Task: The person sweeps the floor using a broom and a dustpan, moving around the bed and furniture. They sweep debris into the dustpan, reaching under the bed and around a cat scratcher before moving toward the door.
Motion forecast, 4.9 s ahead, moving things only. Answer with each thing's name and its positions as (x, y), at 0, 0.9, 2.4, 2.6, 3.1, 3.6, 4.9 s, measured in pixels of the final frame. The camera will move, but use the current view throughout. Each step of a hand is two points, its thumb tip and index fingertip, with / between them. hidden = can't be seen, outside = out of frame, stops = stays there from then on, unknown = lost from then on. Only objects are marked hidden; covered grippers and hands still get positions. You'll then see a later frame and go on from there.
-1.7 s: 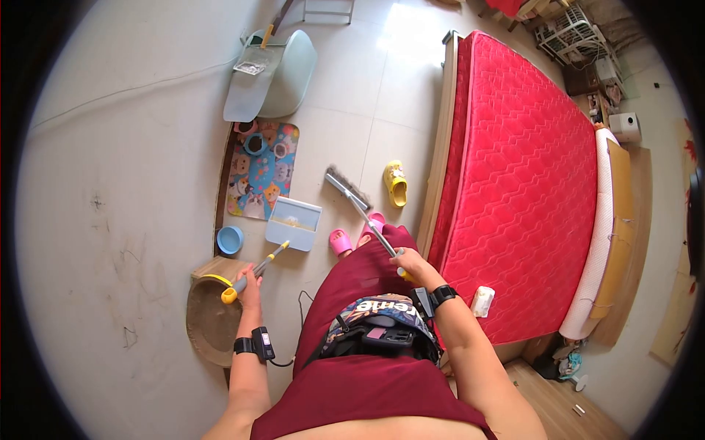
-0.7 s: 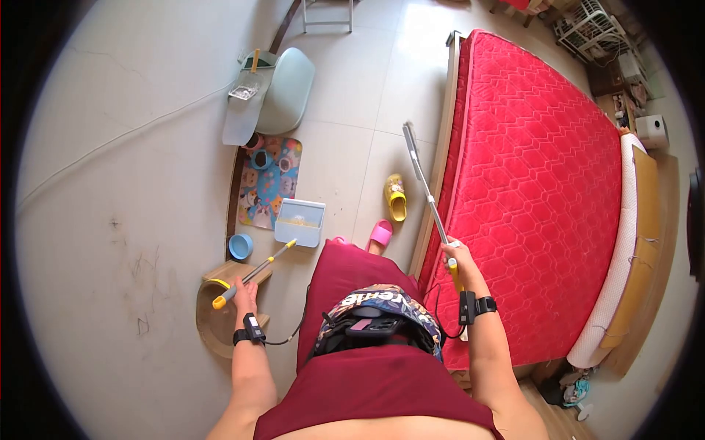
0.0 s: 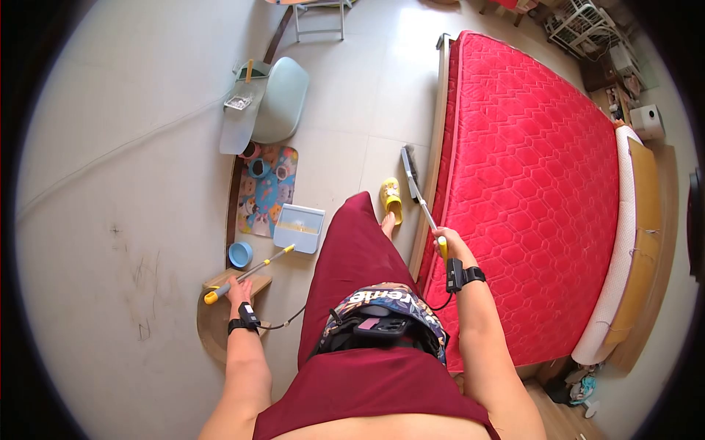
gray broom with yellow grip: (422, 202) (423, 203) (417, 189) (415, 187) (413, 186) (403, 162) (417, 180)
blue long-handled dustpan: (290, 247) (287, 250) (284, 248) (282, 248) (281, 245) (277, 228) (286, 233)
right hand: (435, 231)/(436, 231) (440, 231)/(442, 233) (444, 223)/(445, 225) (441, 221)/(441, 223) (437, 217)/(439, 220) (428, 194)/(430, 195) (435, 203)/(437, 205)

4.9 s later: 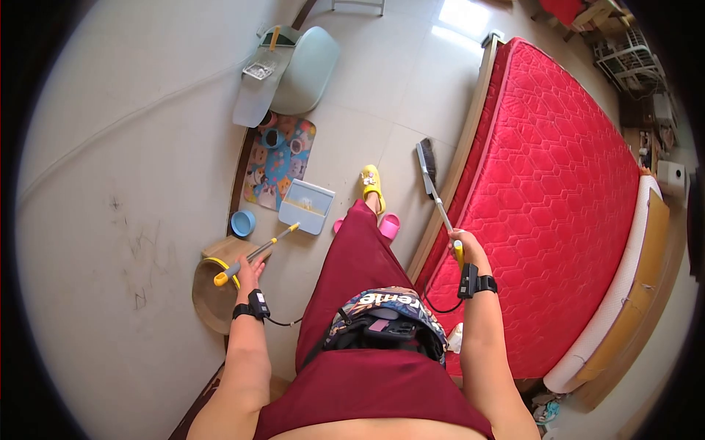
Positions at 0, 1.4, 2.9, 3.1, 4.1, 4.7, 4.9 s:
gray broom with yellow grip: (438, 202) (434, 213) (429, 215) (422, 211) (401, 206) (397, 210) (394, 212)
blue long-handled dustpan: (294, 225) (292, 240) (287, 239) (280, 238) (264, 239) stops
right hand: (451, 231)/(452, 232) (445, 236)/(445, 240) (443, 237)/(445, 242) (443, 234)/(444, 238) (425, 224)/(429, 230) (418, 227)/(422, 232) (415, 230)/(420, 234)

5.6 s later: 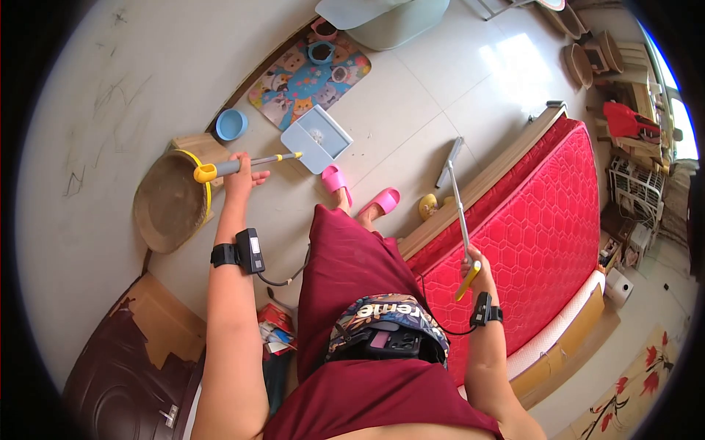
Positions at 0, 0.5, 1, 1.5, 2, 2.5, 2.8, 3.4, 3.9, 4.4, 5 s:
gray broom with yellow grip: (459, 206) (440, 233) (418, 243) (379, 257) (363, 236) (352, 246) (359, 240) (367, 204) (380, 200) (358, 197) (329, 264)
blue long-handled dustpan: (297, 155) (293, 150) (292, 186) (284, 198) (273, 188) (255, 187) (248, 188) (251, 198) (268, 210) (270, 218) (226, 253)
left hand: (247, 153)/(247, 152) (254, 141)/(255, 142) (260, 172)/(260, 172) (238, 196)/(240, 194) (233, 198)/(234, 196) (234, 200)/(235, 199) (231, 201)/(231, 198) (197, 231)/(200, 229) (207, 233)/(208, 232) (210, 240)/(211, 239) (183, 273)/(186, 270)
right hand: (472, 246)/(469, 249) (446, 276)/(445, 275) (410, 283)/(412, 276) (382, 300)/(382, 292) (365, 273)/(368, 268) (361, 292)/(367, 283) (364, 288)/(369, 281) (363, 245)/(367, 241) (387, 247)/(393, 240) (366, 237)/(372, 228) (333, 317)/(341, 306)

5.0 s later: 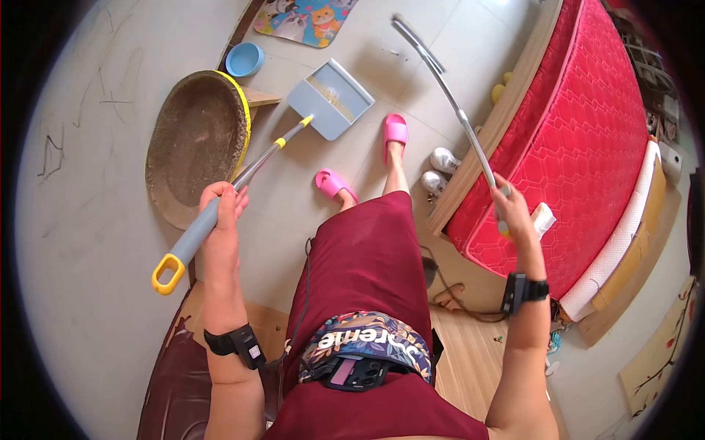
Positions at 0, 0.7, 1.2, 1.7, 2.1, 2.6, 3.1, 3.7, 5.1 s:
gray broom with yellow grip: (460, 114) (443, 218) (465, 172) (453, 154) (453, 154) (436, 178) (430, 204) (437, 69) (395, 67)
blue long-handled dustpan: (306, 120) (295, 122) (271, 131) (240, 145) (231, 146) (228, 146) (237, 146) (262, 137) (272, 138)
left hand: (228, 188)/(232, 187) (230, 170)/(235, 175) (223, 178)/(228, 180) (210, 186)/(214, 188) (205, 185)/(209, 191) (207, 184)/(210, 188) (208, 191)/(212, 192) (215, 193)/(219, 199) (253, 240)/(253, 241)
right hand: (494, 189)/(493, 176) (455, 298)/(461, 285) (476, 244)/(479, 235) (472, 222)/(477, 214) (472, 211)/(475, 206) (464, 246)/(465, 237) (458, 271)/(459, 261) (460, 124)/(463, 117) (475, 105)/(464, 88)

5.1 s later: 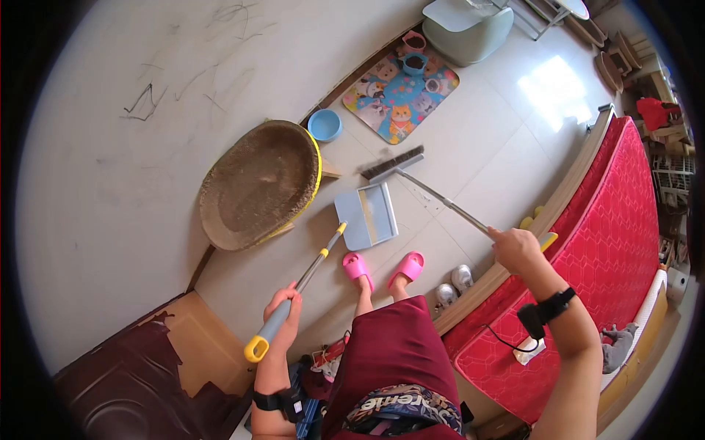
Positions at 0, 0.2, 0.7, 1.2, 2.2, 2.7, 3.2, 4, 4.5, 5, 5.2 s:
gray broom with yellow grip: (447, 202) (434, 193) (439, 208) (504, 251) (459, 308) (411, 313) (415, 307) (352, 357) (320, 343) (345, 263) (355, 278)
blue long-handled dustpan: (342, 228) (336, 246) (323, 241) (334, 239) (344, 259) (339, 291) (313, 315) (261, 316) (255, 312) (276, 303) (281, 302)
left hand: (297, 297)/(297, 298) (284, 314)/(285, 315) (263, 323)/(265, 320) (262, 306)/(264, 304) (263, 288)/(265, 285) (253, 310)/(256, 305) (234, 336)/(236, 330) (215, 319)/(218, 317) (217, 322)/(219, 322) (218, 314)/(220, 313) (216, 313)/(218, 314)
right hand: (497, 246)/(492, 230) (484, 233)/(480, 219) (488, 244)/(485, 233) (541, 301)/(540, 287) (442, 364)/(450, 355) (388, 357)/(397, 350) (397, 347)/(407, 339) (329, 387)/(340, 383) (307, 380)/(316, 375) (343, 298)/(349, 293) (350, 316)/(356, 310)

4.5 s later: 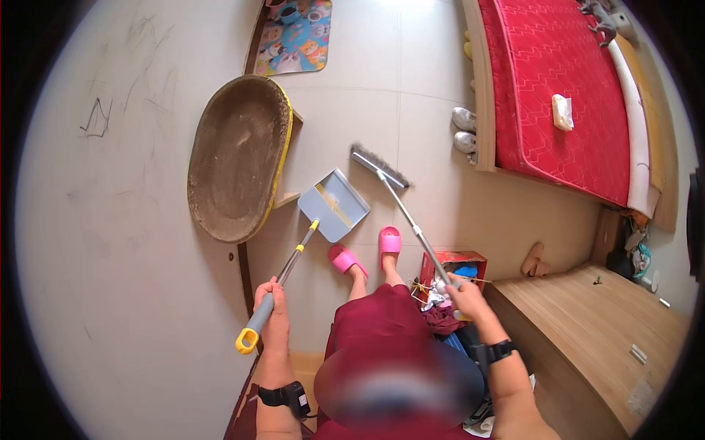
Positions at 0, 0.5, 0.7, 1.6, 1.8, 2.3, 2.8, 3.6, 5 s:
gray broom with yellow grip: (415, 229) (359, 111) (379, 121) (350, 157) (369, 152) (333, 149) (385, 145) (438, 188) (402, 243)
blue long-handled dustpan: (314, 224) (330, 205) (334, 201) (344, 197) (342, 195) (335, 193) (323, 204) (291, 270) (261, 315)
left hand: (277, 287)/(280, 290) (272, 275)/(275, 278) (267, 273)/(272, 276) (277, 275)/(279, 282) (277, 275)/(280, 281) (277, 277)/(280, 283) (265, 300)/(268, 302) (236, 353)/(240, 350) (238, 376)/(241, 372)
right hand: (445, 287)/(447, 274) (388, 147)/(388, 144) (411, 162)/(410, 157) (385, 174)/(376, 172) (406, 165)/(398, 162) (361, 154)/(356, 156) (449, 150)/(435, 144) (484, 236)/(484, 222) (458, 278)/(454, 262)

